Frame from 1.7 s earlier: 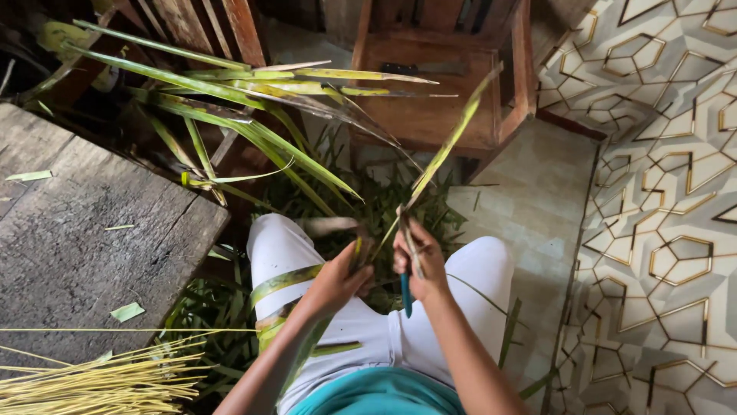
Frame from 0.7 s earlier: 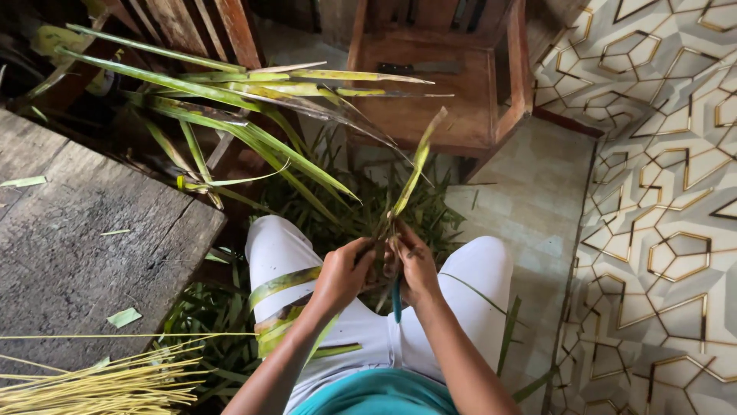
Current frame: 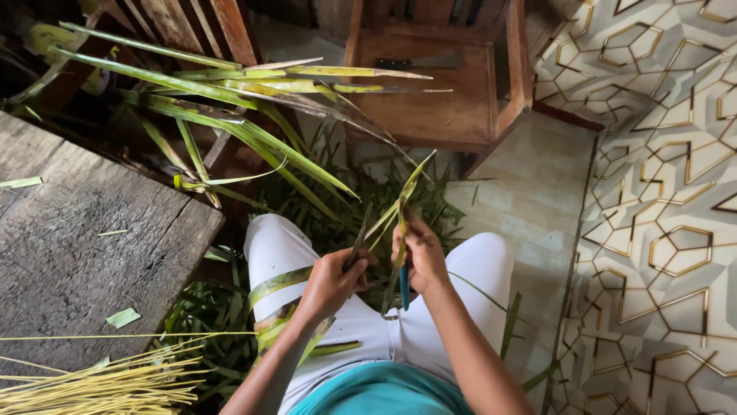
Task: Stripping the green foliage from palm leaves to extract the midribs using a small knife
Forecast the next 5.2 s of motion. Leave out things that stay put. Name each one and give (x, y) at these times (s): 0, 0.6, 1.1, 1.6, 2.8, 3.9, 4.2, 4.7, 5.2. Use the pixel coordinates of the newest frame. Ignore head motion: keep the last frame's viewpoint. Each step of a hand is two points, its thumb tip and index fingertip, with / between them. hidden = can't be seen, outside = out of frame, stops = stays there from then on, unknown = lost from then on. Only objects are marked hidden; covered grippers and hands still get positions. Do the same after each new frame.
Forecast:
small blue-handled knife: (403, 261) (387, 286) (391, 294) (388, 307) (421, 251) (427, 257) (447, 260) (384, 304) (387, 301)
palm leaf with thin midrib: (391, 213) (372, 230) (380, 241) (377, 244) (387, 238) (378, 261) (356, 246) (358, 244) (373, 247)
left hand: (363, 266)/(369, 265) (343, 275)/(347, 263) (360, 271)/(363, 262) (353, 265)/(362, 250) (361, 281)/(364, 283) (336, 289)/(335, 303) (332, 266)/(335, 274) (346, 252)/(347, 251) (360, 261)/(362, 256)
right hand: (402, 222)/(400, 210) (372, 259)/(371, 229) (380, 269)/(374, 249) (379, 272)/(373, 257) (423, 213)/(422, 191) (429, 229)/(416, 202) (423, 244)/(417, 218) (369, 281)/(362, 245) (375, 278)/(371, 245)

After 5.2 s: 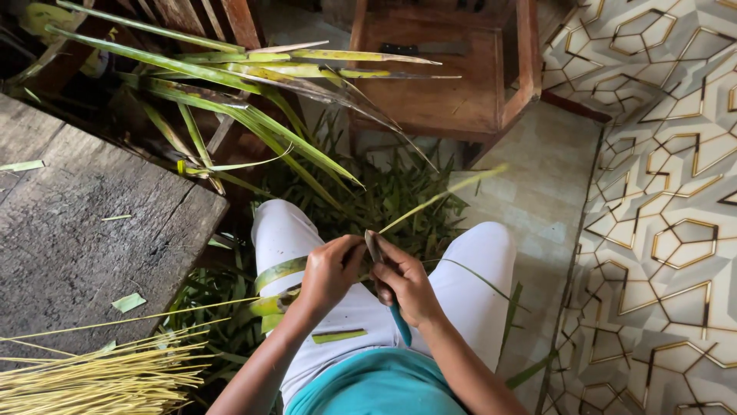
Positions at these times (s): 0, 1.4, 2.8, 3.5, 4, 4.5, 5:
small blue-handled knife: (388, 289) (387, 296) (413, 275) (424, 269) (453, 239) (386, 306) (437, 257)
palm leaf with thin midrib: (374, 235) (370, 238) (379, 239) (374, 250) (349, 266) (354, 255) (367, 257)
left hand: (361, 249)/(363, 244) (355, 256)/(363, 259) (357, 266)/(361, 257) (344, 285)/(353, 281) (309, 305)/(315, 296) (337, 275)/(344, 270) (335, 286)/(343, 285)
right hand: (376, 266)/(373, 234) (375, 270)/(367, 243) (405, 245)/(398, 215) (419, 234)/(410, 204) (448, 207)/(449, 179) (371, 284)/(362, 246) (433, 225)/(426, 193)

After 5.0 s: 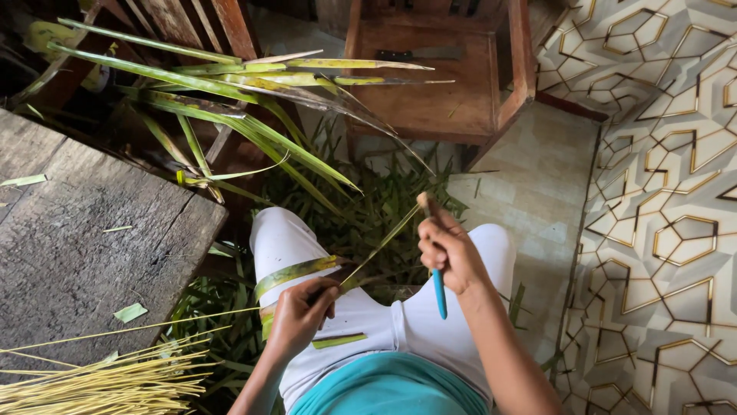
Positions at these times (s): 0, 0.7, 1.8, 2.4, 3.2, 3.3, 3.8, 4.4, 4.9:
small blue-handled knife: (435, 261) (411, 290) (427, 278) (412, 295) (423, 284) (434, 271) (469, 238) (397, 308) (397, 307)
palm leaf with thin midrib: (365, 263) (372, 259) (373, 256) (377, 253) (376, 257) (377, 258) (372, 261) (371, 256) (377, 253)
left hand: (334, 292)/(342, 290) (354, 275)/(360, 286) (343, 285)/(345, 274) (353, 280)/(361, 284) (348, 292)/(359, 298) (345, 297)/(355, 304) (322, 308)/(332, 316) (354, 282)/(356, 273) (362, 273)/(364, 265)
right hand: (430, 229)/(422, 198) (398, 262)/(389, 237) (423, 249)/(418, 215) (401, 264)/(389, 233) (411, 255)/(399, 226) (424, 240)/(411, 213) (469, 209)/(463, 179) (384, 285)/(373, 245) (388, 279)/(378, 245)

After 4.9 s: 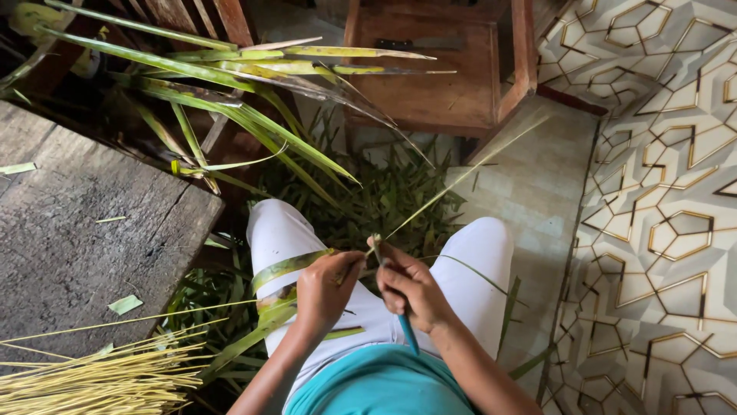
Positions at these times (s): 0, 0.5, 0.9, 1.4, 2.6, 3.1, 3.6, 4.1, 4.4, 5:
small blue-handled knife: (395, 300) (402, 302) (403, 299) (430, 259) (398, 307) (438, 255) (401, 296) (400, 306) (435, 263) (424, 275)
left hand: (360, 266)/(362, 257) (360, 269)/(360, 260) (364, 265)/(364, 258) (340, 282)/(342, 276) (358, 275)/(362, 272) (346, 290)/(354, 288) (350, 277)/(352, 272) (350, 277)/(348, 277) (348, 278)/(349, 266) (356, 294)/(356, 269)
right hand: (387, 272)/(376, 238) (387, 273)/(381, 241) (389, 265)/(381, 239) (422, 229)/(418, 200) (381, 285)/(369, 254) (429, 221)/(418, 196) (388, 266)/(375, 239) (382, 276)/(371, 247) (422, 227)/(412, 202) (411, 241)/(399, 213)

